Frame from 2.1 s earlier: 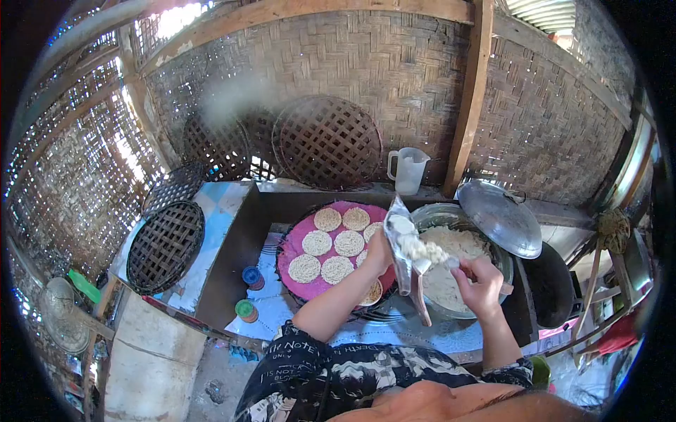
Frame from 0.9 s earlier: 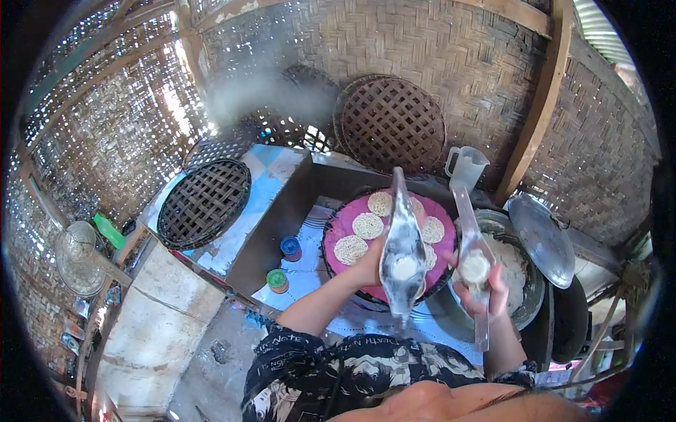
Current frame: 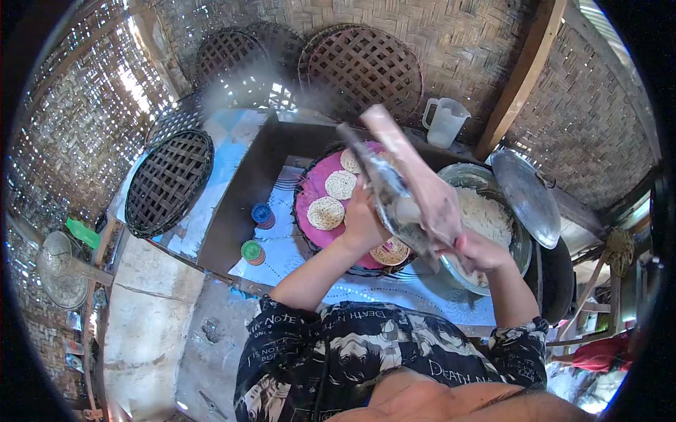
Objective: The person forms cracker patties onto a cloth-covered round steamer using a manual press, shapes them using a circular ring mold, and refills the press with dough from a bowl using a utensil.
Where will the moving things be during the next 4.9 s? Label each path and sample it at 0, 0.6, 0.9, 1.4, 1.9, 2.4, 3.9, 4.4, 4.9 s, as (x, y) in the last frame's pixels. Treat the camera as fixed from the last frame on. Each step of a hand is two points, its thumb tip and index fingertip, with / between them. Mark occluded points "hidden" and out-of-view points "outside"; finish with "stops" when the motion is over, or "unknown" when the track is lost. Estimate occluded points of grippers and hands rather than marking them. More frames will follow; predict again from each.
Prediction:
metal dough press body: (391, 203) (407, 232) (403, 237) (402, 238) (476, 277) (454, 312) (395, 294) stops
wooden press plunger: (425, 190) (432, 212) (422, 220) (417, 220) (499, 277) (463, 312) (390, 302) (383, 303) (383, 303)
white ring mold: (391, 250) (391, 250) (391, 250) (391, 250) (389, 246) (385, 241) (312, 276) stops
left hand: (406, 212)/(392, 175) (327, 143)/(369, 139) (328, 161)/(358, 162) (328, 162)/(359, 161) (384, 269)/(397, 214) (384, 268)/(398, 212) (306, 202)/(298, 204) (303, 203)/(292, 198) (176, 123)/(170, 115)
right hand: (466, 245)/(434, 214) (457, 226)/(434, 244) (449, 236)/(439, 259) (448, 244)/(437, 259) (490, 332)/(477, 294) (464, 356)/(458, 334) (404, 325)/(425, 309) (350, 316)/(368, 299) (319, 294)/(322, 284)

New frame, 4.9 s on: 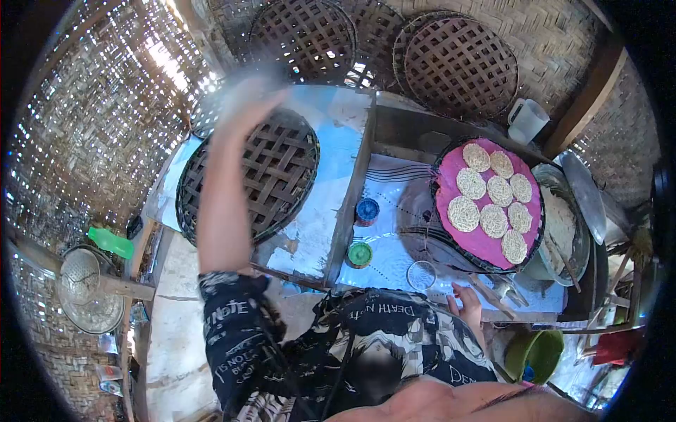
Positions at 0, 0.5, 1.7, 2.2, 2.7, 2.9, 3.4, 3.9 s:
steamer tray with pink cloth and patties: (489, 204) (489, 204) (489, 204) (489, 204) (489, 204) (490, 202) (487, 208) (451, 147)
dark woven bamboo tray: (259, 174) (249, 177) (313, 58) (340, 90) (359, 91) stops
stack of dark woven trays: (260, 178) (249, 182) (313, 76) (335, 101) (351, 101) stops
left hand: (293, 93)/(268, 82) (195, 197)/(176, 201) (256, 89)/(260, 86) (280, 107)/(277, 103) (389, 168)/(387, 149) (422, 198)/(422, 184) (446, 287)/(448, 268) (415, 315)/(413, 300)
right hand: (450, 298)/(455, 287) (447, 290)/(449, 279) (451, 294)/(453, 286) (500, 285)/(507, 269) (533, 272)/(528, 275) (548, 245)/(541, 244) (533, 260)/(535, 241) (528, 238)/(528, 205)

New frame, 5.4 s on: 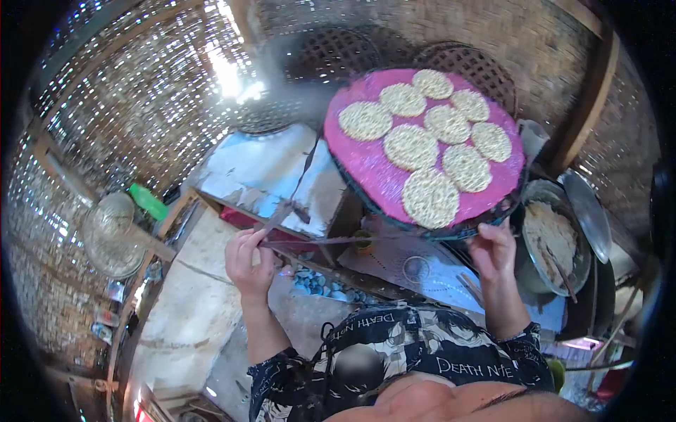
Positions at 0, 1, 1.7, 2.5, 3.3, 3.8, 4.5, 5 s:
steamer tray with pink cloth and patties: (425, 150) (297, 187) stops
dark cloth lifting strap: (287, 216) (230, 264) hidden hidden hidden hidden hidden hidden
small green cup: (362, 239) hidden hidden (291, 198) (323, 165) (337, 170) (301, 130) (298, 133)
small yellow cup: hidden hidden hidden (280, 210) (261, 222) stops
small pink cup: hidden hidden hidden (295, 208) (325, 190) (340, 181) stops
left hand: (262, 241)/(262, 233) (224, 277)/(216, 274) (336, 257)/(316, 237) (342, 251)/(340, 248) (346, 259)/(342, 253) (345, 259)/(343, 257) (350, 268)/(350, 269) (354, 271)/(355, 275)
right hand: (482, 228)/(491, 188) (344, 222)/(355, 215) (360, 257)/(358, 236) (285, 217)/(274, 191) (320, 180)/(311, 159) (332, 186)/(325, 161) (297, 140)/(294, 126) (296, 144)/(293, 127)

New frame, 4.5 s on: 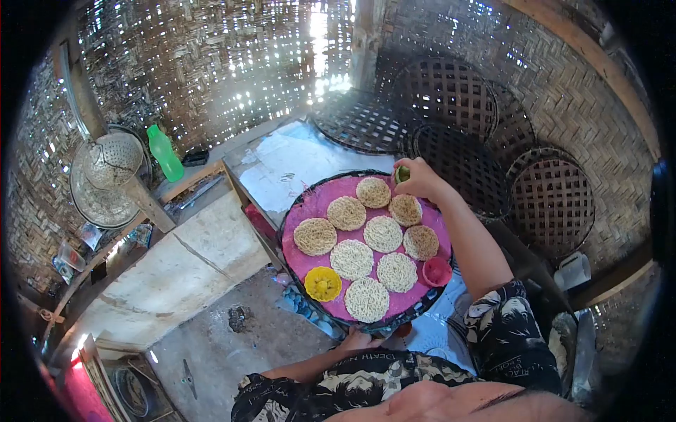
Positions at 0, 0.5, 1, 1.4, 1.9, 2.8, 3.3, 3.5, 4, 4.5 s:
dark woven bamboo tray: (463, 169) (463, 169) (463, 169) (463, 169) (463, 169) (460, 171) (515, 167) (535, 230) (519, 331) (522, 327)
small green cup: (402, 174) (395, 173) (316, 189) (307, 196) (313, 197) stops
left hand: (378, 339)/(374, 336) (380, 344)/(374, 342) (383, 342)/(385, 329) (380, 343)/(381, 328) (381, 342)/(382, 329) (387, 335)/(377, 331) (388, 334)/(369, 337) (386, 332)/(372, 317) (390, 330)/(366, 311) (332, 318)/(335, 314)
right hand: (398, 189)/(399, 166) (391, 190)/(394, 165) (310, 207)/(308, 172) (305, 215)/(303, 178) (368, 174)/(367, 154) (473, 223)/(477, 205) (549, 227)/(549, 207) (558, 310)/(567, 291) (524, 384)/(533, 372) (529, 395)/(539, 384)

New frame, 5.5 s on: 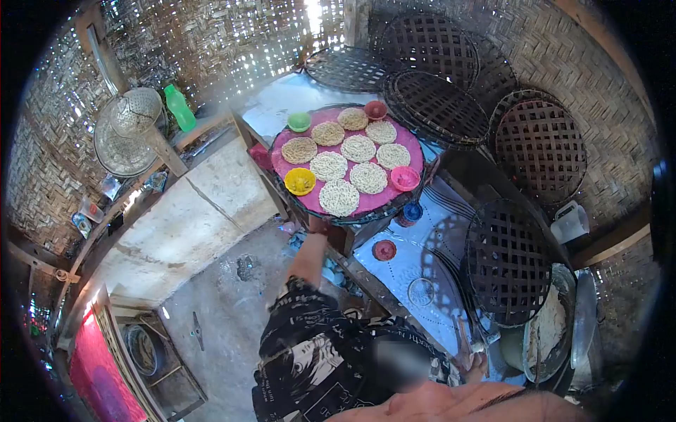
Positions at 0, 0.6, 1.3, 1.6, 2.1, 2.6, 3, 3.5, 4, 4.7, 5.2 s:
metal dough press body: (481, 335) (481, 335) (481, 335) (481, 335) (481, 335) (481, 335) (481, 335) (481, 335) (475, 365) (527, 314) (523, 294)
wooden press plunger: (461, 345) (461, 345) (461, 345) (461, 345) (461, 345) (461, 345) (461, 345) (461, 345) (479, 381) (543, 321) (542, 288)
white ring mold: (421, 292) (421, 292) (421, 292) (421, 292) (421, 292) (421, 292) (421, 292) (413, 281) (438, 259) (503, 292) (503, 292)
round red mesh cloth: hidden (289, 239) (336, 238) (526, 200) (548, 275) (551, 281) (561, 283) (557, 268) stops
left hand: (337, 211)/(338, 201) (249, 259)/(253, 254) (319, 138)/(334, 119) (449, 64)/(442, 55) (492, 199)/(486, 184) (480, 229)/(485, 209) (480, 229)/(487, 209) (414, 286)/(411, 277) (434, 254)/(430, 252) (551, 223)/(557, 253) (528, 201)/(549, 224)
right hand: (460, 369)/(477, 355) (429, 317)/(435, 301) (390, 300)/(382, 255) (499, 267)/(496, 249) (550, 294)/(560, 282) (544, 300)/(559, 288) (554, 298)/(567, 290) (463, 370)/(493, 353) (475, 406)/(489, 385) (541, 362)/(518, 343) (555, 307)/(525, 319)

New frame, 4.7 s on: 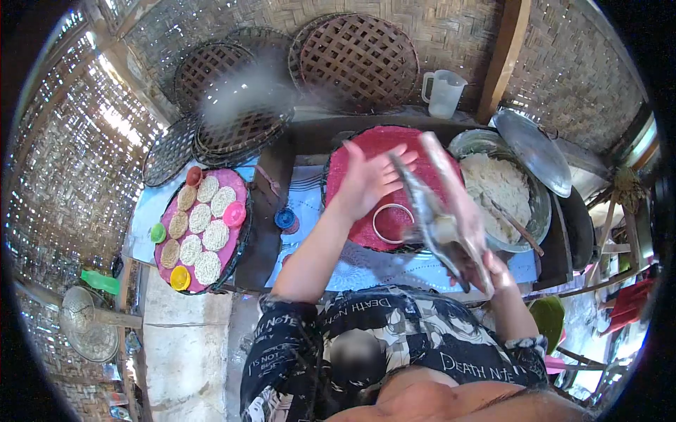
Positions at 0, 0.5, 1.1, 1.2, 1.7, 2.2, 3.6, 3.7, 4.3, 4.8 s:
metal dough press body: (431, 224) (412, 209) (393, 200) (397, 197) (402, 213) (407, 210) (316, 230) (314, 232) (310, 229) (298, 236)
wooden press plunger: (463, 211) (430, 186) (400, 183) (403, 180) (410, 199) (418, 197) (291, 221) (289, 223) (285, 223) (275, 232)
white ring mold: (393, 224) (393, 224) (393, 224) (393, 224) (393, 224) (393, 224) (393, 221) (393, 221) (387, 209) (355, 208)
left hand: (347, 140)/(405, 147) (331, 135)/(371, 133) (311, 133)/(340, 138) (314, 131)/(342, 138) (326, 150)/(350, 161) (327, 145)/(363, 147) (327, 214)/(308, 189) (324, 215)/(308, 192) (322, 217)/(303, 196) (301, 219)/(292, 210)
right hand: (488, 256)/(452, 253) (457, 192)/(438, 227) (426, 189)/(426, 220) (427, 188)/(430, 216) (435, 211)/(442, 238) (448, 211)/(443, 228) (402, 238)/(418, 198) (401, 241)/(417, 193) (391, 234)/(399, 174) (362, 230)/(359, 176)

